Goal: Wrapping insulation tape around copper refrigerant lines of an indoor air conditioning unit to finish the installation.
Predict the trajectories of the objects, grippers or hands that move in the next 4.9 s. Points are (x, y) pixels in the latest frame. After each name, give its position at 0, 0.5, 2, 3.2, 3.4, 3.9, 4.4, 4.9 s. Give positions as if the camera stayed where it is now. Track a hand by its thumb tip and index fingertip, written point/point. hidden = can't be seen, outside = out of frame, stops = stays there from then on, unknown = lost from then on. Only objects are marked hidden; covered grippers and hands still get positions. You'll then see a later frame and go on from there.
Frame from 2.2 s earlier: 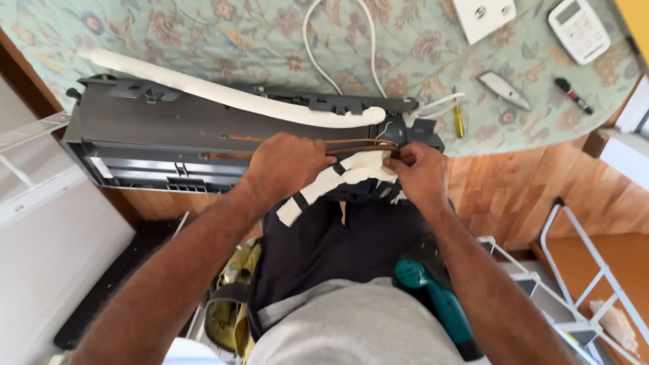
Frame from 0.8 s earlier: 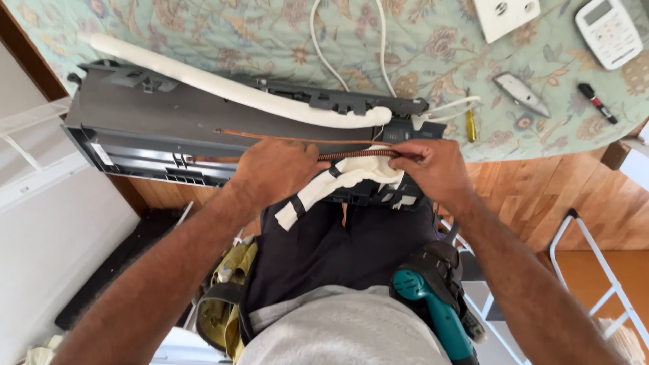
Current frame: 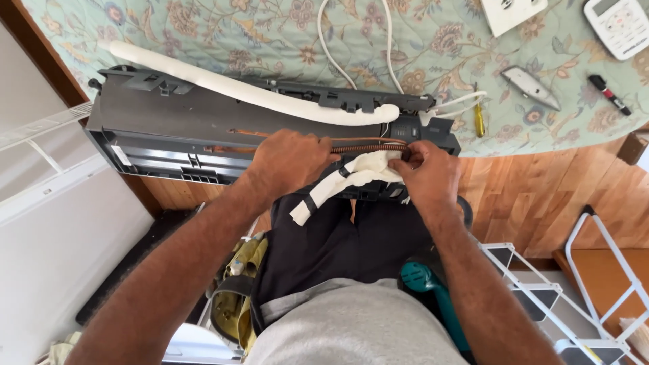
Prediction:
dark grey air conditioner indoor unit: (266, 134) (266, 134) (266, 134) (304, 137) (310, 134) (298, 133) (280, 133) (280, 133)
thick copper pipe with spring coil: (335, 150) (334, 154) (337, 155) (303, 170) (305, 167) (312, 158) (307, 156) (310, 152)
white insulation sleeve with black tape bands: (342, 177) (342, 177) (342, 177) (336, 211) (398, 178) (411, 174) (403, 170) (403, 171)
left hand: (334, 155)/(314, 153) (334, 158)/(315, 157) (337, 159)/(316, 159) (394, 164)/(393, 160) (396, 162)/(388, 157) (417, 156)/(391, 159) (408, 151)/(392, 150) (411, 149)/(395, 149)
right hand: (391, 165)/(406, 156) (398, 160)/(407, 153) (397, 167)/(408, 162) (395, 179)/(406, 164) (415, 178)/(415, 164) (412, 168)/(434, 122) (417, 150)/(428, 127) (394, 183)/(409, 158)

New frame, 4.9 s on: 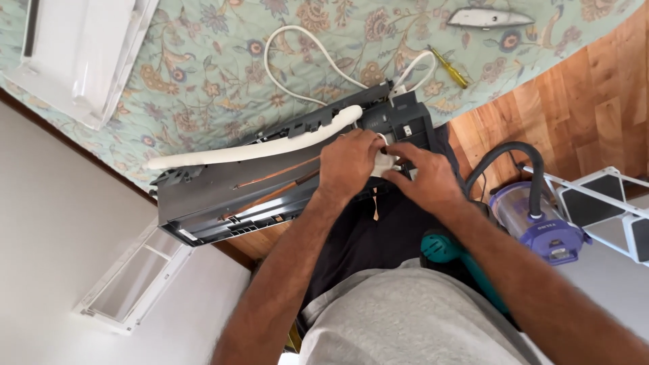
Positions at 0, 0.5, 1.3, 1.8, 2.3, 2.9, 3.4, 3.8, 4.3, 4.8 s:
thick copper pipe with spring coil: (299, 181) (300, 184) (265, 204) (286, 193) (298, 184) (307, 184) (306, 179) (305, 175) (309, 178) (311, 182)
white insulation sleeve with black tape bands: (381, 164) (383, 170) (347, 197) (341, 202) (336, 210) (359, 186) (357, 185) (390, 161) (358, 185) (386, 169)
left hand: (382, 141)/(372, 146) (382, 144)/(396, 130) (374, 148)/(369, 151) (370, 150)/(372, 149) (379, 142)/(377, 136) (388, 148)/(378, 144) (381, 140)/(374, 141) (378, 136)/(373, 146) (391, 145)/(378, 147) (382, 142)/(379, 150)
right hand: (386, 175)/(387, 148) (387, 174)/(391, 168) (385, 174)/(393, 170) (385, 155)/(389, 158) (379, 153)/(378, 147) (391, 156)/(388, 150) (387, 152)/(386, 149) (389, 139)/(391, 142) (391, 152)/(391, 146) (396, 150)/(400, 153)

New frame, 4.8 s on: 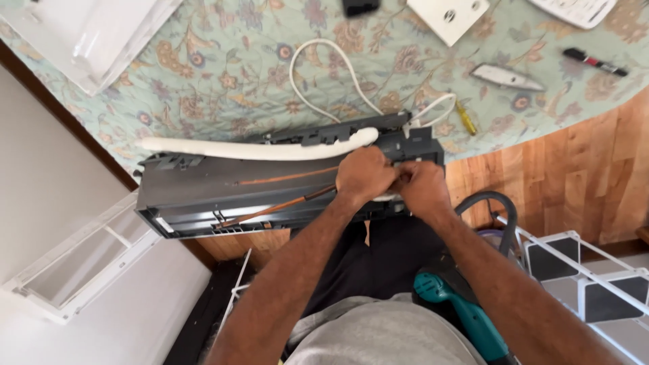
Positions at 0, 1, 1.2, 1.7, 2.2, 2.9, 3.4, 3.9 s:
thick copper pipe with spring coil: (309, 196) (307, 191) (309, 192) (307, 189) (305, 196) (318, 185) (296, 190) (296, 188)
white insulation sleeve with black tape bands: (383, 197) (380, 193) (380, 193) (379, 193) (343, 204) stops
left hand: (391, 171)/(385, 177) (388, 164)/(381, 171) (403, 170)/(386, 176) (387, 162)/(381, 172) (354, 178)/(346, 178) (319, 183)/(308, 205) (327, 185)/(316, 184) (327, 178)/(317, 187)
right hand: (397, 180)/(401, 183) (391, 173)/(395, 183) (400, 171)/(400, 177) (395, 164)/(404, 178) (386, 171)/(387, 169) (384, 170)/(384, 158) (337, 185)/(337, 169) (323, 178)/(336, 172)

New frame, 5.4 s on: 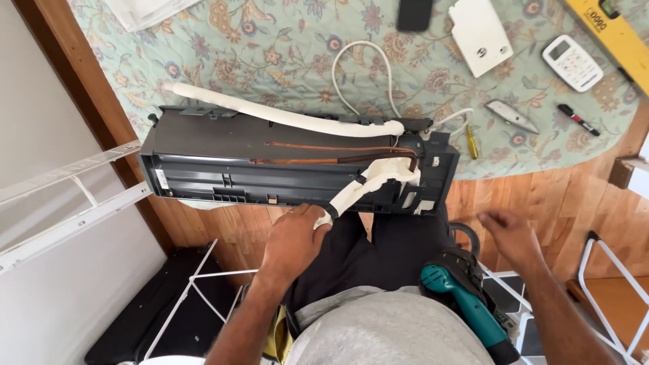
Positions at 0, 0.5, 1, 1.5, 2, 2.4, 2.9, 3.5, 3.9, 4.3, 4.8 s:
white insulation sleeve with black tape bands: (359, 187) (362, 177) (362, 177) (361, 164) (369, 175) (369, 159) (374, 157) (375, 156) (370, 158) (364, 163) (360, 159)
left hand: (325, 226)/(322, 217) (333, 251)/(325, 236) (379, 238)/(376, 218) (362, 174)/(349, 158) (398, 201)/(393, 196) (410, 157)/(410, 167) (422, 158)/(409, 169) (413, 157)/(403, 171) (413, 173)/(396, 164) (405, 175)/(396, 164) (407, 182)/(388, 158)
right hand: (478, 214)/(479, 214) (532, 217)/(528, 221) (518, 217)/(512, 217) (439, 177)/(431, 166) (414, 146)/(403, 148) (416, 154)/(406, 147) (421, 154)/(406, 138) (424, 151)/(410, 137) (426, 149)/(411, 136) (420, 135)/(406, 132) (411, 132)/(410, 136)

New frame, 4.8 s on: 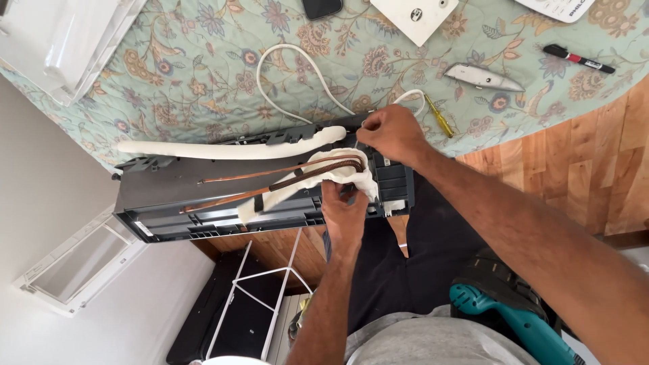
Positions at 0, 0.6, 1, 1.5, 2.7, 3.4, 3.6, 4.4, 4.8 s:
white insulation sleeve with black tape bands: (304, 180) (309, 174) (309, 165) (308, 163) (303, 170) (302, 218) (355, 172) stops
thin white tie: (357, 143) (370, 151) (383, 174) (381, 169) hidden hidden hidden hidden hidden
left hand: (363, 191)/(338, 169) (374, 178)/(342, 166) (361, 180)/(346, 169) (364, 169)/(355, 161) (324, 195)/(316, 180) (351, 184)/(356, 185) (346, 166)/(352, 161) (363, 178)/(355, 160) (357, 167)/(362, 156)
right hand: (357, 135)/(361, 136) (379, 144)/(381, 146) (402, 175)/(407, 188) (398, 173)/(402, 168) (350, 143)/(341, 142) (343, 148)/(333, 146) (346, 138)/(333, 140) (372, 152)/(359, 140) (353, 155)/(346, 137)

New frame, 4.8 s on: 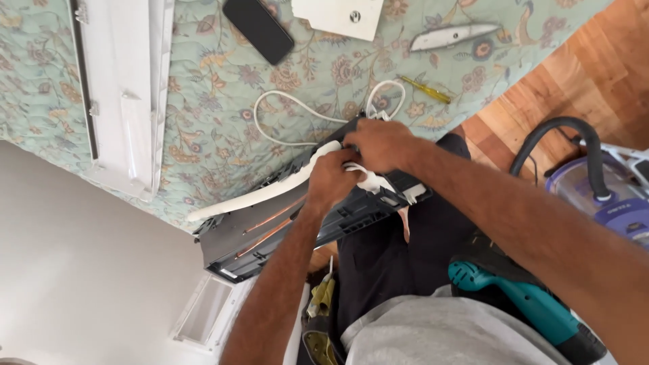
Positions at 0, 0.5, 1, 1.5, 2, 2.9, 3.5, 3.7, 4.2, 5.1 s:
dark grey air conditioner indoor unit: (308, 203) (308, 203) (308, 203) (308, 203) (308, 203) (308, 203) (313, 198) (314, 197) (318, 193) (302, 200)
white insulation sleeve with black tape bands: (363, 177) (325, 205) (324, 196) (326, 197) (327, 206) (325, 202) (329, 200) (330, 196) (321, 216) (327, 207)
left hand: (361, 171)/(365, 159) (358, 178)/(350, 168) (348, 165)/(341, 166) (340, 169)/(335, 172) (365, 166)/(359, 154) (354, 166)/(353, 158) (358, 172)/(355, 163) (362, 167)/(357, 164) (358, 162)/(358, 143) (358, 177)/(347, 141)
right hand: (358, 160)/(347, 147) (355, 147)/(359, 148) (359, 154)/(357, 153) (351, 144)/(353, 147) (350, 145)/(358, 142) (370, 136)/(370, 139) (374, 180)/(365, 172) (372, 187)/(367, 170) (366, 172)/(362, 169) (355, 148)/(355, 151)

